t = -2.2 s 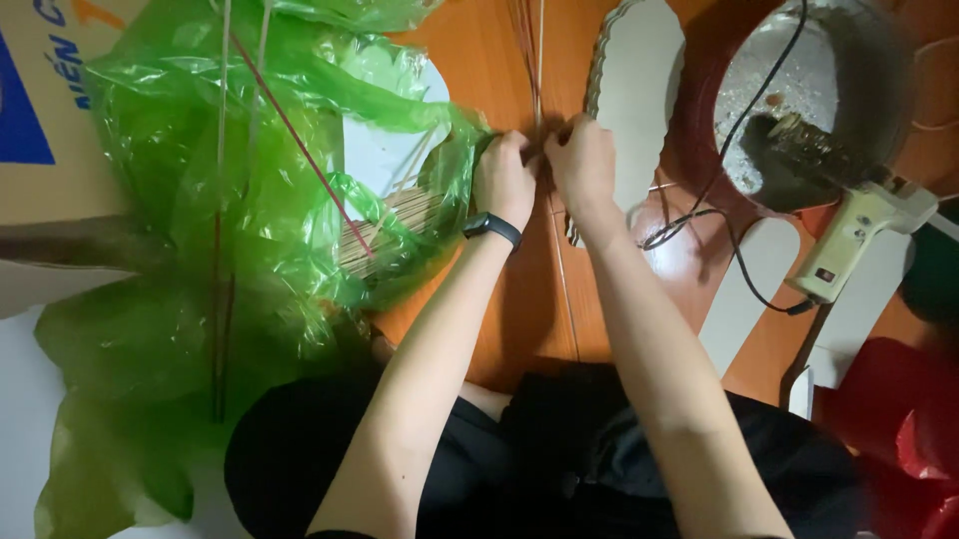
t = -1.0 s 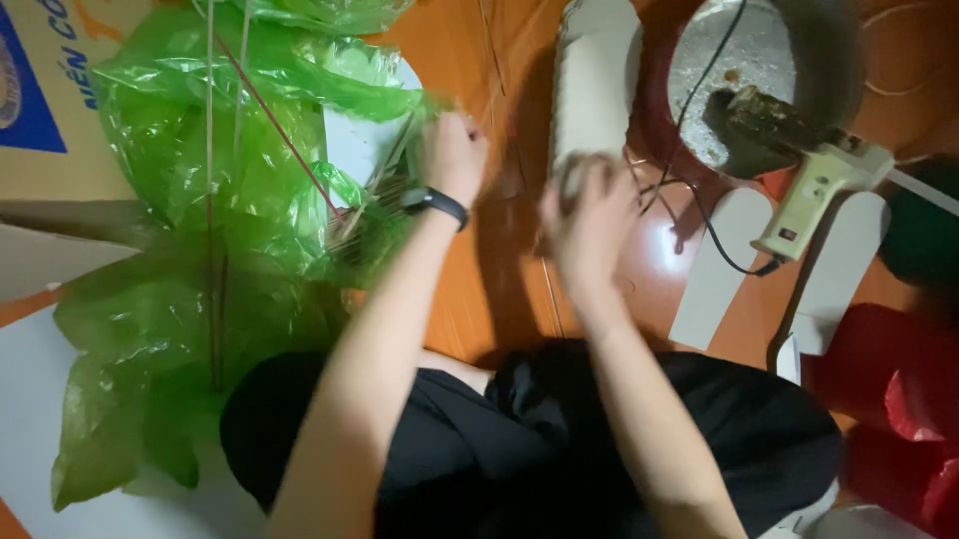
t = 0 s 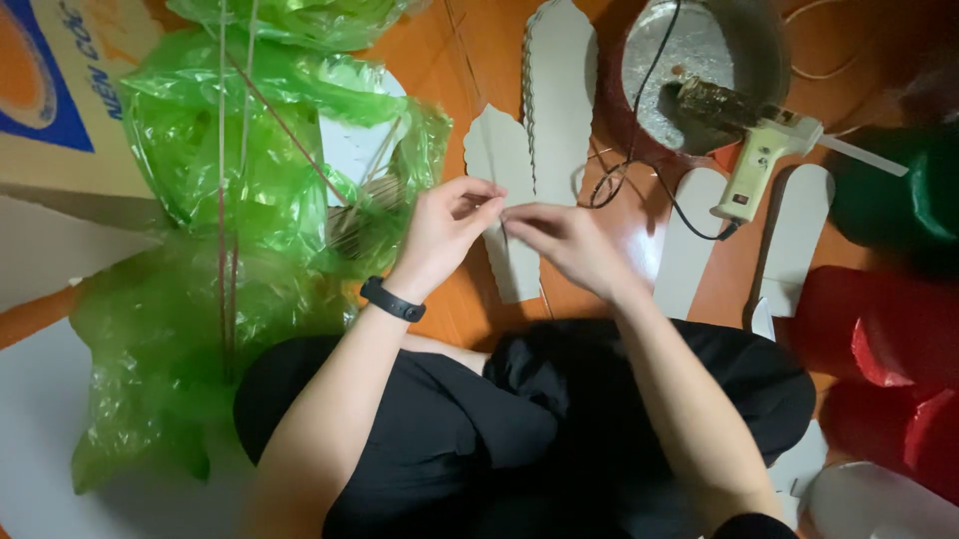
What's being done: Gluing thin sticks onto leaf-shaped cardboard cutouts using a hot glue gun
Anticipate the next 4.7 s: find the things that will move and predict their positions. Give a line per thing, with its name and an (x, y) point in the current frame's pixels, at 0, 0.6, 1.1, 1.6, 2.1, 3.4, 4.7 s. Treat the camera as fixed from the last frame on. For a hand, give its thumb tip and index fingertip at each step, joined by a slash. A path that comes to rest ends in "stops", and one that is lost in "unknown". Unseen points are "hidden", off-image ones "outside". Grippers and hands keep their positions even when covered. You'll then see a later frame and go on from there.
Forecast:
cream hot glue gun with stained barrel: (757, 127) (889, 112) (742, 203) (699, 216) (687, 218) (703, 160) (650, 242)
thin plain wooden stick: (499, 202) (473, 152) (472, 159) (476, 164) (480, 163) (485, 171) (421, 170)
left hand: (502, 202)/(501, 190) (483, 200)/(482, 189) (473, 200)/(477, 192) (475, 204)/(481, 211) (478, 207)/(484, 210) (484, 212)/(488, 214) (425, 172)/(430, 174)
right hand: (529, 217)/(521, 212) (816, 152)/(818, 169) (740, 235)/(789, 192) (680, 254)/(700, 215) (666, 258)/(643, 248) (682, 199)/(663, 182) (640, 273)/(667, 242)

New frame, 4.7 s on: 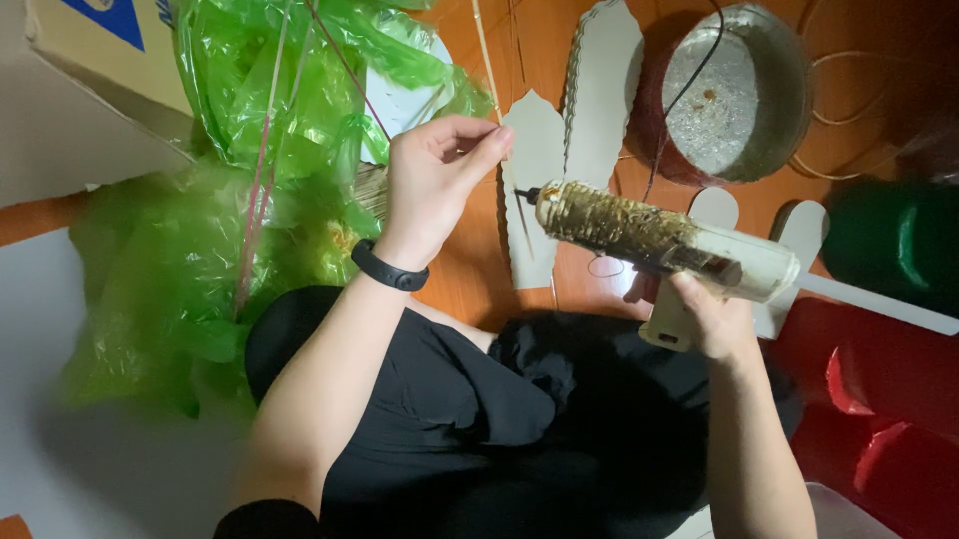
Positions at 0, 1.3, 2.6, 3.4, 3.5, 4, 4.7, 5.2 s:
cream hot glue gun with stained barrel: (670, 247) (792, 157) (795, 148) stops
thin plain wooden stick: (502, 127) (496, 124) (524, 203) stops
left hand: (508, 130)/(507, 134) (504, 136)/(502, 136) (528, 216)/(520, 216) (509, 222)/(512, 224) (510, 222)/(512, 226) (514, 219)/(509, 197) (530, 225)/(528, 178) (510, 219)/(514, 198)
right hand: (665, 272)/(689, 248) (794, 151)/(795, 155) (567, 243)/(546, 211) (540, 204)/(526, 180) (541, 202)/(525, 181) (552, 195)/(530, 192) (547, 287)/(527, 272) (540, 188)/(527, 170)

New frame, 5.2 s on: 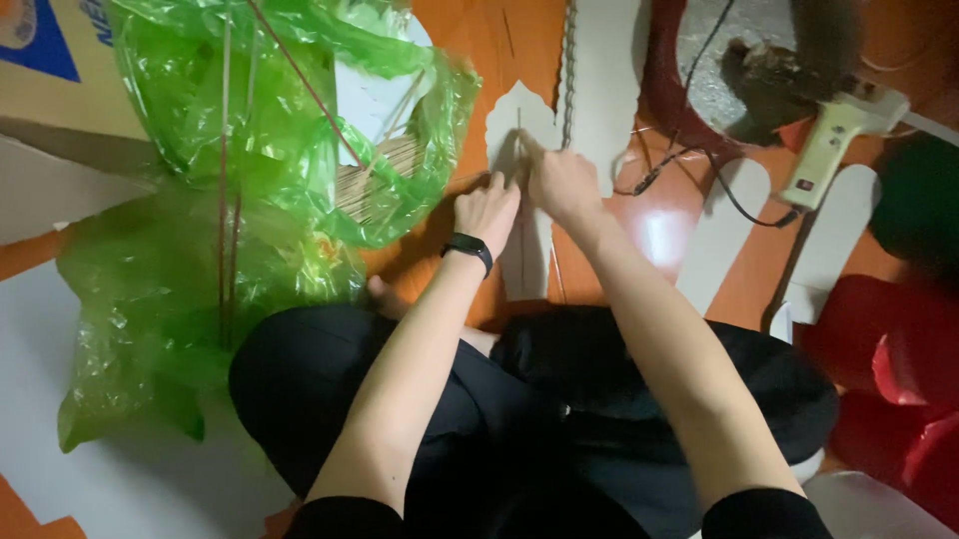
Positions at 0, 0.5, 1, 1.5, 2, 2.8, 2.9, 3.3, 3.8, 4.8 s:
thin plain wooden stick: (521, 201) (521, 201) (521, 201) (521, 201) (529, 205) (576, 252) (578, 255) (571, 298) (571, 319) (715, 271)
scalloped leaf-shaped cardboard cutout: (523, 192) (523, 192) (523, 192) (523, 192) (529, 203) (574, 234) (577, 240) (571, 291) (569, 301) (729, 253)
left hand: (508, 206)/(512, 183) (509, 209)/(518, 181) (523, 219)/(522, 166) (524, 221)/(523, 165) (507, 210)/(494, 198) (583, 271)/(576, 249) (585, 279)/(579, 261) (578, 284)/(563, 264) (573, 275)/(550, 252) (581, 285)/(564, 209)
right hand: (536, 172)/(523, 152) (539, 152)/(515, 138) (556, 300)/(533, 265) (546, 282)/(521, 268) (557, 226)/(561, 205) (615, 351)/(616, 320) (601, 349)/(604, 323) (571, 363)/(581, 363) (582, 381)/(587, 371) (656, 370)/(667, 366)

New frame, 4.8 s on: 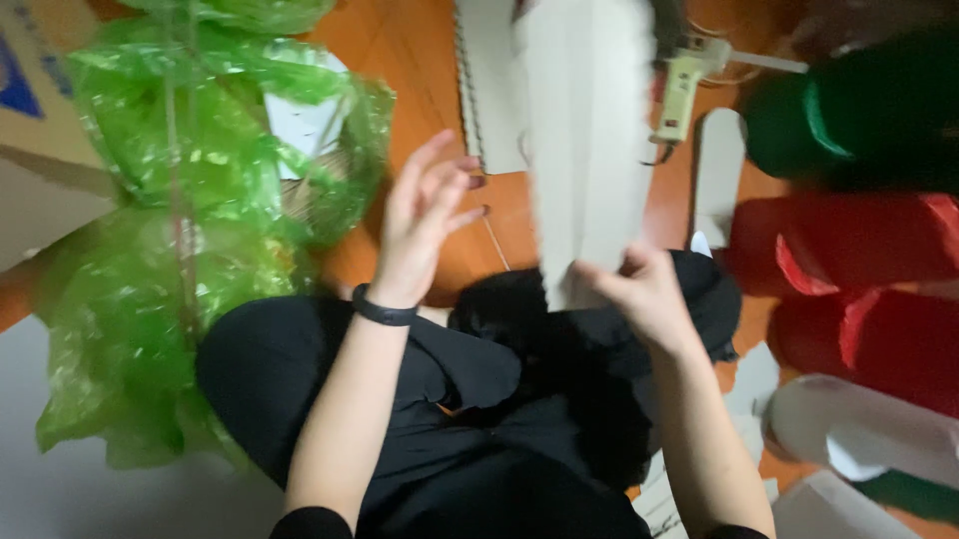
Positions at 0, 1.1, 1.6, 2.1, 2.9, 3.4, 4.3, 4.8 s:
scalloped leaf-shaped cardboard cutout: (589, 147) (736, 495) hidden hidden hidden hidden hidden hidden
thin red-tinted wooden stick: hidden hidden hidden hidden hidden (459, 138) (483, 165) (492, 143)
scalloped leaf-shaped cardboard cutout: (494, 75) (494, 75) (494, 75) (494, 75) (481, 91) (478, 140) (478, 140) (469, 158)
left hand: (470, 179)/(452, 135) (458, 271)/(443, 281) (348, 159)/(354, 150) (328, 142)/(321, 134) (408, 106)/(408, 110) (452, 170)/(451, 169) (441, 156)/(445, 144) (457, 177)/(429, 155)
right hand: (572, 269)/(582, 265) (780, 437)/(768, 440) (496, 179)/(495, 166) (494, 179)/(494, 137) (470, 219)/(470, 217) (474, 115)/(467, 109) (477, 176)/(476, 172) (486, 152)/(484, 150)

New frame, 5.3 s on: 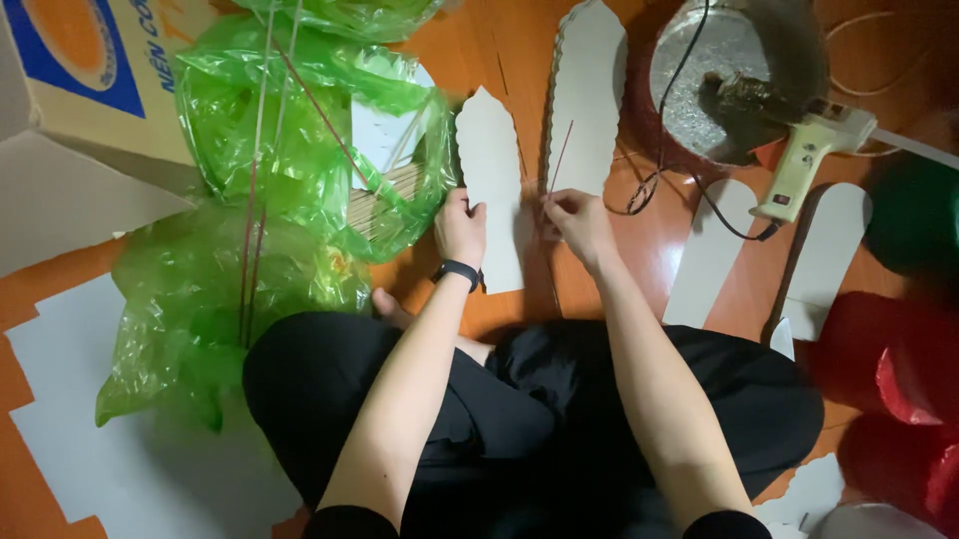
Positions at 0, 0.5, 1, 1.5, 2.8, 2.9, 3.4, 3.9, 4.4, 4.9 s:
cream hot glue gun with stained barrel: (802, 120) (802, 120) (797, 120) (950, 122) (704, 223) (705, 222) (732, 211) (728, 175) (758, 130) (758, 227)
thin red-tinted wooden stick: (550, 195) (538, 193) (535, 158) (506, 147) (505, 157) (506, 157) (509, 160) (507, 163) (511, 166) (476, 135)
scalloped leaf-shaped cardboard cutout: (490, 189) (511, 195) stops
left hand: (483, 207)/(472, 197) (536, 208)/(533, 189) (530, 197)/(543, 175) (508, 182)/(511, 162) (496, 190)/(444, 205) (496, 191)/(444, 207) (500, 189)/(448, 211) (499, 189)/(446, 210) (502, 192)/(449, 212) (480, 160)/(478, 146)
right hand: (545, 205)/(543, 202) (528, 200)/(530, 188) (795, 157)/(808, 185) (888, 163)/(905, 164) (720, 256)/(683, 245) (721, 249)/(685, 244) (747, 234)/(716, 232) (749, 194)/(749, 181) (789, 174)/(808, 151) (738, 232)/(779, 194)

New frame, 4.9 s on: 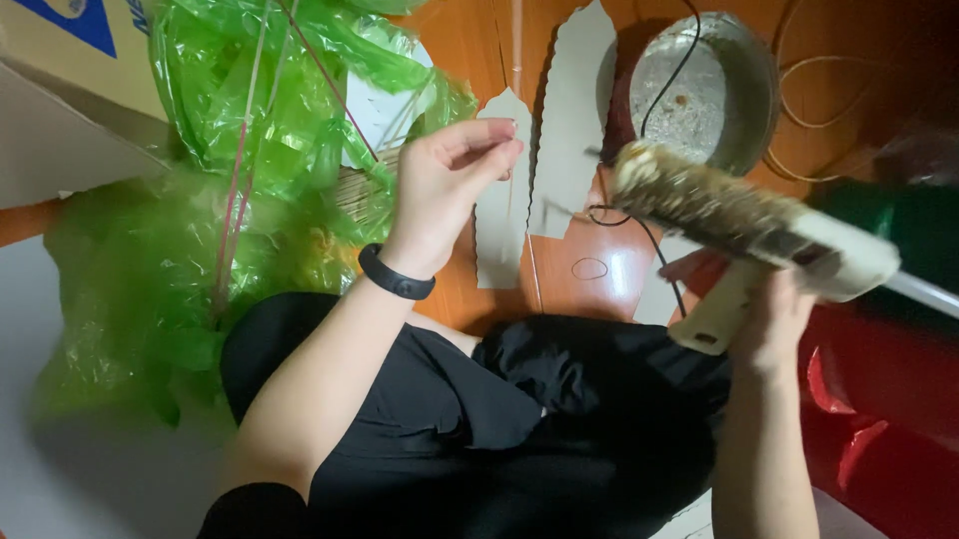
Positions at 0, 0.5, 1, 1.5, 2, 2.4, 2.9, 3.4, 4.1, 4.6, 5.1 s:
cream hot glue gun with stained barrel: (754, 232) (672, 248) (687, 246) (667, 267) (771, 154) (750, 145) (743, 159) stops
thin red-tinted wooden stick: (514, 120) (503, 123) (497, 124) (492, 124) (510, 144) (508, 181) (503, 192) stops
left hand: (517, 145)/(513, 131) (507, 145)/(503, 129) (501, 142)/(497, 126) (497, 141)/(492, 122) (513, 156)/(509, 141) (503, 196)/(491, 184) (494, 202)/(476, 192) (488, 205)/(475, 195) (489, 203)/(484, 193) (502, 201)/(491, 187) (506, 201)/(490, 190)
right hand: (738, 235)/(765, 204) (689, 278)/(702, 254) (701, 269)/(719, 241) (702, 295)/(701, 264) (791, 146)/(765, 164) (756, 148)/(744, 182) (547, 228)/(539, 217) (520, 200)/(507, 177) (524, 194)/(503, 182) (526, 234)/(515, 230) (524, 260)/(509, 250)

